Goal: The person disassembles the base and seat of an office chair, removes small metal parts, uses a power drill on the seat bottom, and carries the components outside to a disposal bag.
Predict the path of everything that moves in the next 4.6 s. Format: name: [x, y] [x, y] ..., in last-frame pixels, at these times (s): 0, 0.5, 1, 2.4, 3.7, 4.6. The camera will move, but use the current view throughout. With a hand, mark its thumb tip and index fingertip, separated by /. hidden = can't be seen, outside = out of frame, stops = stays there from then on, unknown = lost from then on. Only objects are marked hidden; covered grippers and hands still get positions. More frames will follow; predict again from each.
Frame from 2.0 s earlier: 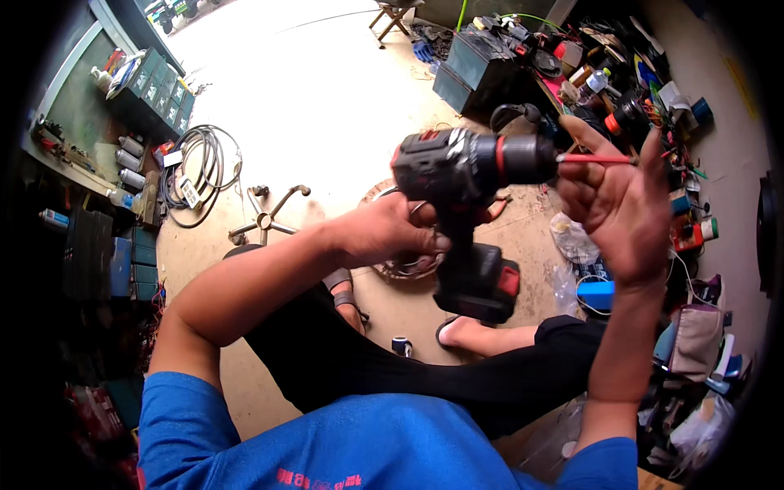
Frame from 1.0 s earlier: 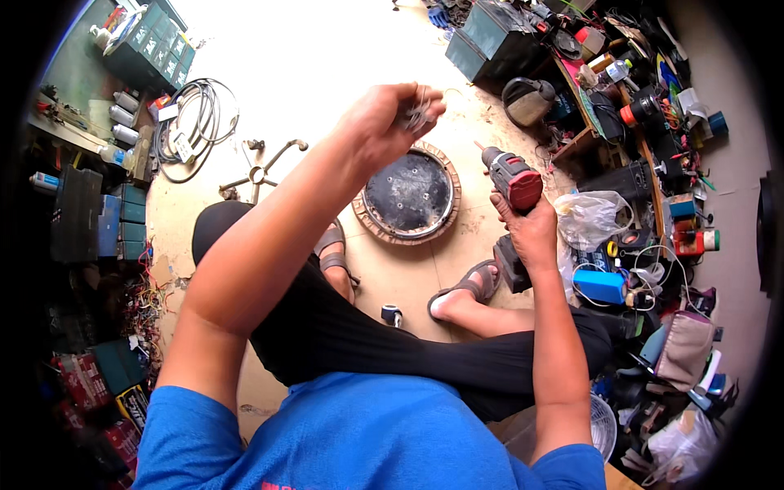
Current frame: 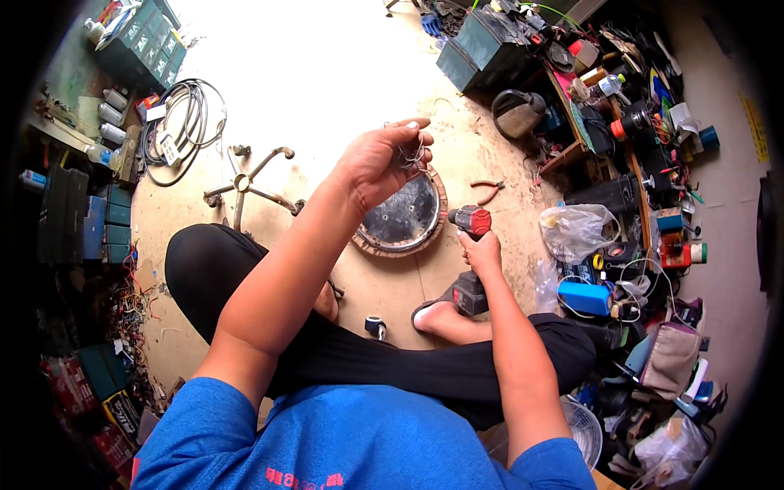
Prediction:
red and black cordless drill: [472, 239] [469, 236] [466, 224] [468, 225] [476, 219] [469, 216]
bunch of bent wires and small metal parts: [412, 156] [409, 164] [420, 188] [394, 187] [395, 194] [373, 174]
left hand: [417, 126]/[430, 125] [410, 116]/[433, 132] [421, 145]/[449, 166] [390, 157]/[414, 170] [398, 174]/[406, 180] [375, 152]/[376, 151]
right hand: [462, 234]/[467, 242] [458, 232]/[464, 241] [458, 225]/[465, 231] [457, 221]/[464, 232] [463, 215]/[471, 225] [451, 214]/[456, 215]

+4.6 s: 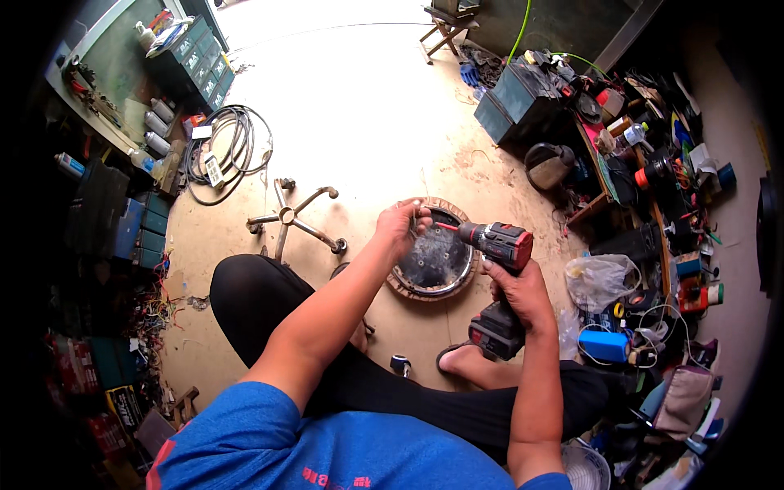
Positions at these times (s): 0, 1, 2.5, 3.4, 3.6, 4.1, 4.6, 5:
red and black cordless drill: [502, 267] [453, 269] [411, 253] [411, 259] [412, 260] stops
bunch of bent wires and small metal parts: [415, 222] [398, 158] [389, 163] stops
left hand: [418, 201]/[418, 200] [414, 131]/[426, 126] [397, 136]/[412, 136] [389, 137]/[404, 134] stops
right hand: [486, 265]/[490, 265] [438, 272]/[446, 271] [402, 267]/[413, 263] [400, 271]/[412, 268] [399, 272]/[412, 267] [404, 272]/[416, 269] stops

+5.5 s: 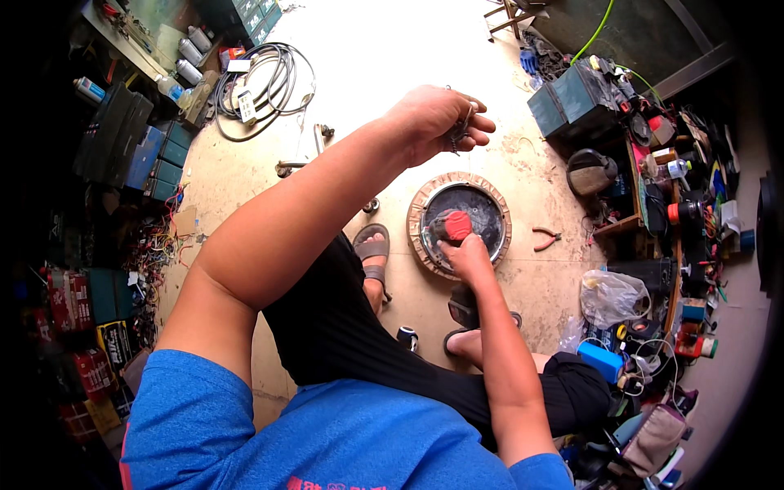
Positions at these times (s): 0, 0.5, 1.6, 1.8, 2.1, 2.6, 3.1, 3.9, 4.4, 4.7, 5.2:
red and black cordless drill: [458, 235] [586, 220] [636, 239] [605, 220] [561, 192] [546, 180] [541, 179] [539, 180] [537, 183] [536, 179] [531, 177]
bunch of bent wires and small metal parts: [461, 127] [447, 135] [457, 143] [475, 138] [473, 139] [466, 135] stops
left hand: [472, 107]/[479, 110] [461, 116]/[467, 122] [471, 126]/[481, 125] [490, 116]/[497, 124] [491, 116]/[501, 122] [481, 111]/[491, 120] [486, 113]/[496, 123] [485, 112]/[496, 122] [490, 111]/[497, 122] [489, 113]/[496, 123] [482, 111]/[487, 122]
right hand: [442, 244]/[454, 246] [519, 216]/[522, 215] [553, 226]/[554, 232] [531, 221]/[531, 227] [511, 212]/[514, 222] [505, 208]/[511, 223] [502, 212]/[508, 222] [507, 197]/[512, 208] stops

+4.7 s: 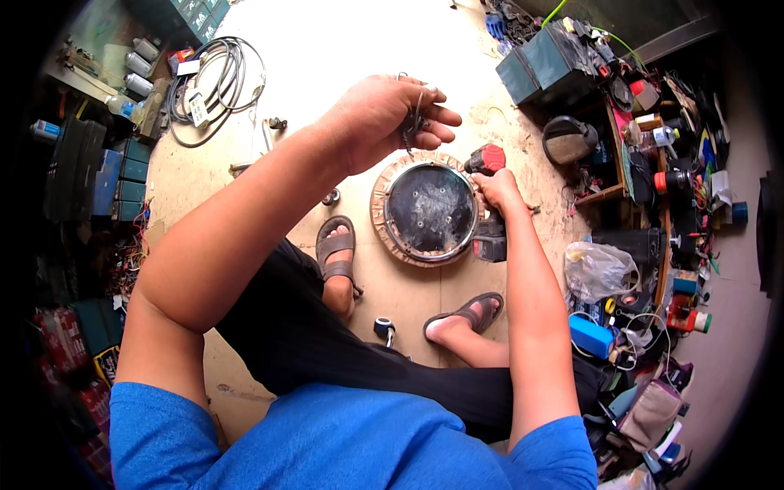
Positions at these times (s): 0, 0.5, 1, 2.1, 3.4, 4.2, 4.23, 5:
red and black cordless drill: [489, 180] [487, 180] [495, 187] [616, 286] [583, 228] stops
bunch of bent wires and small metal parts: [413, 124] [408, 123] [406, 123] [396, 108] [415, 118] [415, 127] [415, 127] [420, 116]
chrome metal ring: [431, 211] [431, 211] [431, 211] [431, 211] [431, 211] [430, 212] [431, 211] [480, 189]
left hand: [433, 92]/[443, 102] [425, 91]/[434, 102] [423, 94]/[431, 103] [406, 85]/[406, 78] [436, 92]/[435, 97] [442, 93]/[448, 97] [441, 93]/[449, 97] [433, 91]/[442, 93]
right hand: [474, 178]/[481, 189] [476, 180]/[483, 192] [484, 181]/[488, 190] [525, 220]/[531, 198] [563, 225]/[563, 237] [473, 220]/[477, 223] [474, 220]/[477, 224] [489, 177]/[483, 185]

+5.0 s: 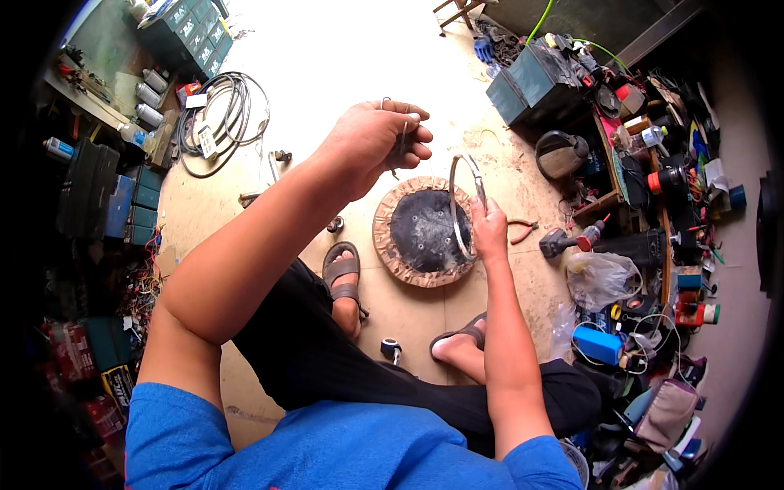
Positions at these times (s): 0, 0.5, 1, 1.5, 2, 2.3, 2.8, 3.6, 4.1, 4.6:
bunch of bent wires and small metal parts: [401, 142] [421, 149] [367, 110] [324, 100] [313, 95] [321, 99] [369, 127] [392, 143] [423, 160] [432, 164]
chrome metal ring: [467, 206] [452, 152] [381, 145] [355, 146] [348, 124] [354, 137] [384, 141] [461, 177] [430, 166] [445, 170]
round brown padded chair seat: [426, 232] [426, 232] [426, 232] [426, 232] [464, 193] [466, 195] [464, 216] stops
left hand: [409, 120]/[418, 120] [439, 110]/[446, 131] [368, 73]/[378, 89] [326, 55]/[340, 70] [309, 51]/[326, 63] [320, 52]/[335, 66] [377, 83]/[396, 103] [396, 99]/[426, 118] [412, 105]/[453, 143] [415, 122]/[447, 145]
right hand: [475, 194]/[471, 203] [462, 162]/[458, 153] [486, 176]/[479, 171] [449, 257]/[439, 261] [479, 210]/[495, 202] [448, 238]/[462, 212] [472, 191]/[463, 174] [420, 194]/[446, 174] [413, 183]/[437, 165] [437, 184]/[447, 169]

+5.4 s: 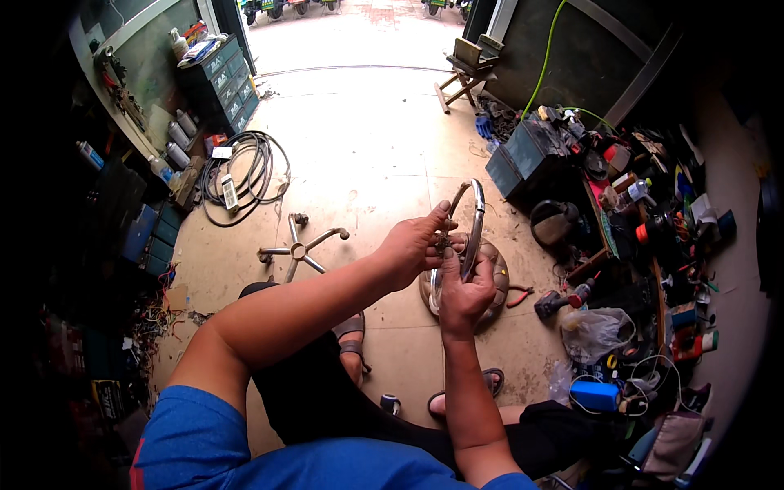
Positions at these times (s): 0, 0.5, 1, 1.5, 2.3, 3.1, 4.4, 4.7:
bunch of bent wires and small metal parts: [443, 240] [452, 240] [465, 244] [456, 246] [462, 249] [457, 266] [487, 271] [486, 264]
chrome metal ring: [457, 246] [468, 257] [466, 261] [464, 255] [482, 256] [469, 277] [485, 285] [484, 274]
left hand: [443, 205]/[454, 230] [447, 221]/[458, 234] [454, 244]/[460, 236] [445, 256]/[456, 243] [453, 260]/[463, 249] [444, 265]/[454, 258] [420, 199]/[425, 204] [427, 212]/[428, 217]
right hand: [450, 252]/[456, 247] [458, 249]/[468, 244] [461, 254]/[471, 246] [455, 260]/[463, 260] [463, 263]/[469, 268] [469, 268]/[472, 268] [497, 267]/[495, 266] [491, 269]/[493, 265]

